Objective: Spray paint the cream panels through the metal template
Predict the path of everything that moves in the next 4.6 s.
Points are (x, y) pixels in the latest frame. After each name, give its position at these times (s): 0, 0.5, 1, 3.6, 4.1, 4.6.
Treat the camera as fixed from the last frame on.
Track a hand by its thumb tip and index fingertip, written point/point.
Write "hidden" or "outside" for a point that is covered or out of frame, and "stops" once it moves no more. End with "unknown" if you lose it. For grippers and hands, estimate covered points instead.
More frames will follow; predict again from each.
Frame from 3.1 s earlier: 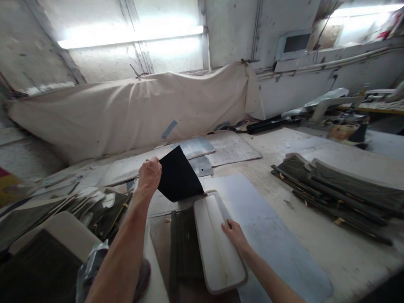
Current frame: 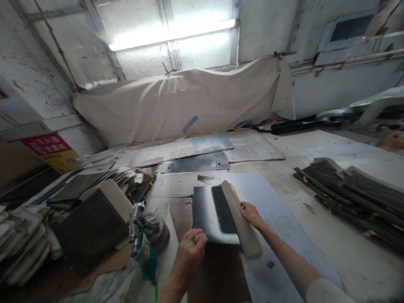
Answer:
black paint-stained masking template: (213, 215) (201, 228) (200, 226) (204, 221) stops
cream panel with olive fabric flap: (241, 219) (228, 221) (224, 217) (232, 216) stops
metal spray gun with teal handle: (146, 234) (146, 234) (146, 234) hidden hidden (257, 240)
left hand: (201, 241)/(207, 242) (207, 266)/(207, 273) (209, 260)/(206, 264) (238, 264)/(235, 237) (225, 226)/(225, 211) (219, 223)/(220, 209)
right hand: (237, 209)/(239, 209) (214, 216)/(216, 213) (211, 212)/(213, 211) unknown

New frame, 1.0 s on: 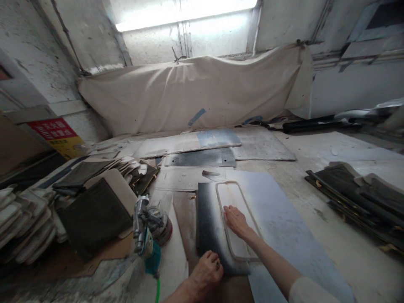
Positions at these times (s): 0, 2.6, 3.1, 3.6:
black paint-stained masking template: (211, 227) (207, 216) stops
metal spray gun with teal handle: (148, 227) hidden hidden (269, 242)
left hand: (221, 267)/(218, 272) (257, 278)/(253, 245) (239, 231)/(238, 213) (233, 227)/(233, 211)

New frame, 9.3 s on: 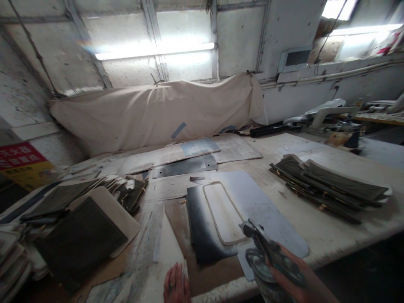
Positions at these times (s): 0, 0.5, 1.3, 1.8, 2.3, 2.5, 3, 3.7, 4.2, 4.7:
metal spray gun with teal handle: (265, 258) (246, 283) (284, 301) outside outside outside outside outside outside outside
left hand: (181, 279)/(182, 267) (174, 288)/(175, 272) (177, 296)/(175, 278) (176, 298)/(173, 281) outside/(169, 286) outside/(169, 286) outside/(173, 286) outside/(172, 289) outside/(167, 294) outside/(168, 298)
right hand: (268, 263)/(260, 254) (244, 289)/(242, 281) outside/(278, 296) outside outside outside outside outside unknown

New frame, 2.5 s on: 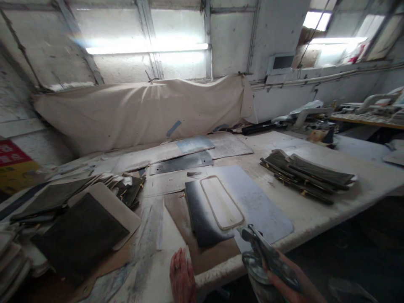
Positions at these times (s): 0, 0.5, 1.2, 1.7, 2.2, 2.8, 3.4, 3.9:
metal spray gun with teal handle: (261, 259) (276, 257) (273, 272) (272, 282) (271, 293) (299, 289) (285, 298) outside
left hand: (187, 264)/(183, 250) (190, 263)/(187, 249) (189, 265)/(186, 251) (185, 270)/(182, 255) (187, 273)/(184, 257) (194, 271)/(190, 256) (191, 273)/(187, 257) (189, 275)/(185, 260)
right hand: (266, 270)/(259, 258) (282, 267)/(275, 256) (283, 291)/(277, 273) unknown

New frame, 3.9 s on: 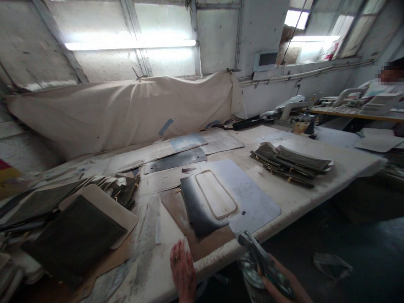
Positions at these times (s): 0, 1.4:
metal spray gun with teal handle: (256, 261) (262, 251)
right hand: (263, 279)/(254, 262) (265, 263)/(258, 252)

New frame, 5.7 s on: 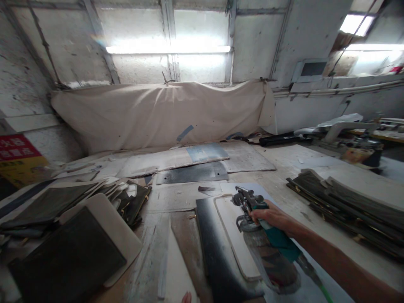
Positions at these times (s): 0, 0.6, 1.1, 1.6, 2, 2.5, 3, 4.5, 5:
metal spray gun with teal handle: (258, 221) (273, 242) (302, 269) outside outside outside outside outside (313, 273)
right hand: (254, 216)/(257, 220) (270, 238)/(274, 242) (301, 267)/(306, 271) outside outside outside outside outside (291, 251)/(302, 261)

